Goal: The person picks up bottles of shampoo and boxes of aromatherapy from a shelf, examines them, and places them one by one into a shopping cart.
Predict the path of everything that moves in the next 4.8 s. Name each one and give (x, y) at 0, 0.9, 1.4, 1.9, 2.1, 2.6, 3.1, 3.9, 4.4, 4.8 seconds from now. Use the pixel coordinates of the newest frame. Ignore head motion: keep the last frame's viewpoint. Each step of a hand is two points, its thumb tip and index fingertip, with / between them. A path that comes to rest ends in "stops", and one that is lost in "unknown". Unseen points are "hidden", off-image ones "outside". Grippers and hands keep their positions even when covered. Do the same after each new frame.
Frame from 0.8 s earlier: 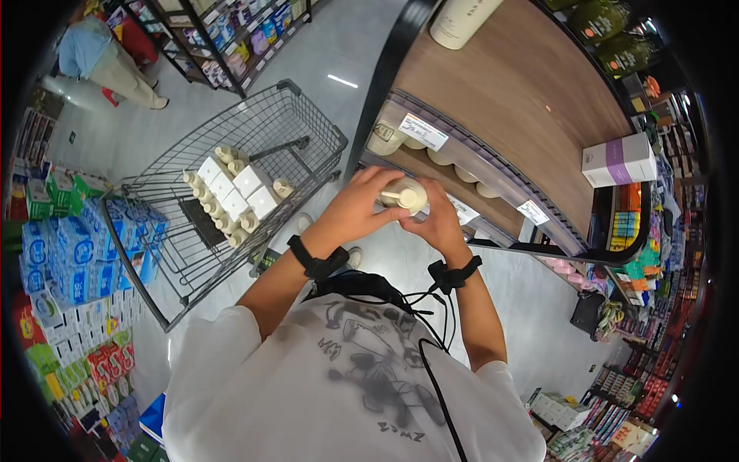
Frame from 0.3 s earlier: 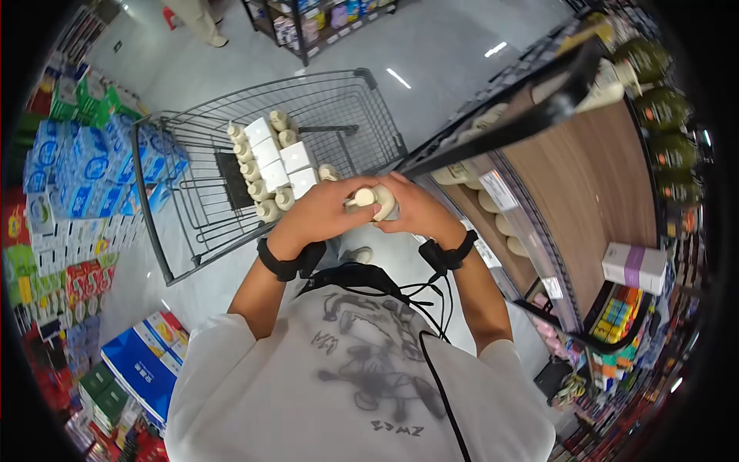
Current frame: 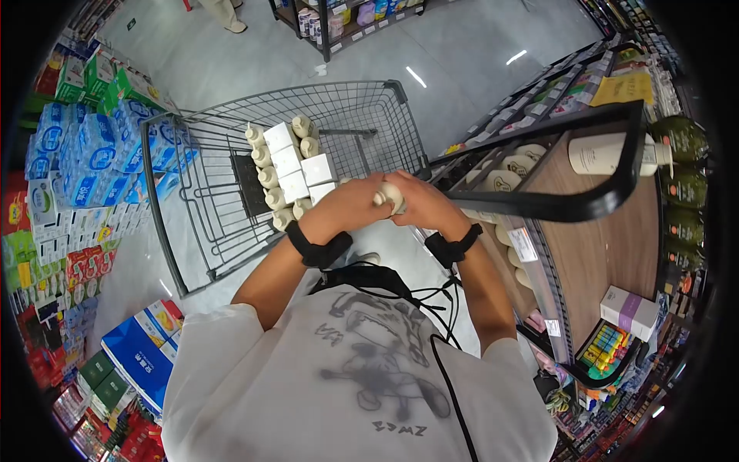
cream pump shampoo bottle: (390, 198) (349, 167) (346, 169) (344, 166) (346, 174) stops
cream pump shampoo bottle: (513, 252) (513, 252) (513, 252) (513, 252) (513, 252) (513, 252) (513, 252) (530, 245) (522, 251) (488, 290)
left hand: (391, 204)/(386, 183) (344, 154)/(333, 153) (346, 159)/(335, 160) (345, 156)/(343, 157) (338, 164)/(339, 165) (384, 172)/(394, 170) (456, 279)/(463, 274) (524, 309)/(534, 287) (519, 309)/(534, 289) (496, 333)/(520, 317)
right hand: (396, 217)/(384, 184) (347, 160)/(347, 155) (345, 158)/(346, 157) (346, 160)/(346, 161) (357, 169)/(355, 166) (414, 221)/(410, 213) (465, 317)/(462, 308) (529, 309)/(543, 308) (522, 304)/(541, 306) (506, 337)/(528, 336)

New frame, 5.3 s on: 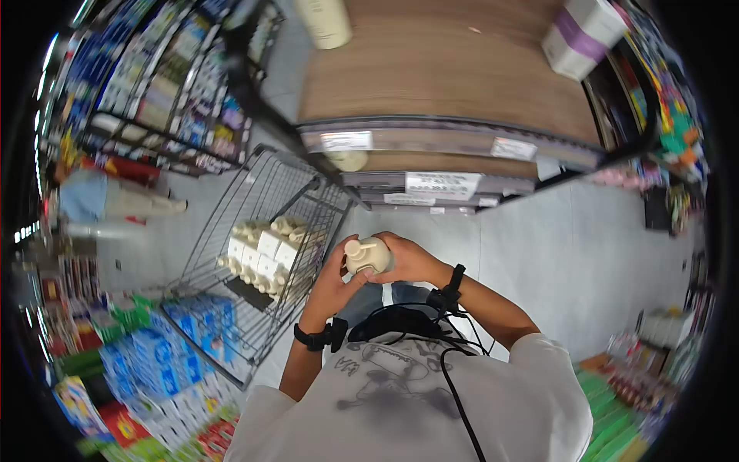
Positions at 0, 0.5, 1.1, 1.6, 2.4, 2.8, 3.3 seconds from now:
cream pump shampoo bottle: (369, 255) (290, 271) (233, 204) (233, 211) (245, 217) stops
left hand: (371, 274)/(358, 241) (301, 275)/(292, 257) (236, 207)/(232, 200) (240, 210)/(236, 214) (255, 215)/(256, 219) (254, 219)/(260, 223) (249, 221)/(249, 216)
right hand: (373, 279)/(372, 243) (327, 284)/(308, 254) (266, 216)/(269, 189) (257, 205)/(259, 202) (258, 217)/(266, 214) (258, 217)/(261, 217) (271, 213)/(274, 205)

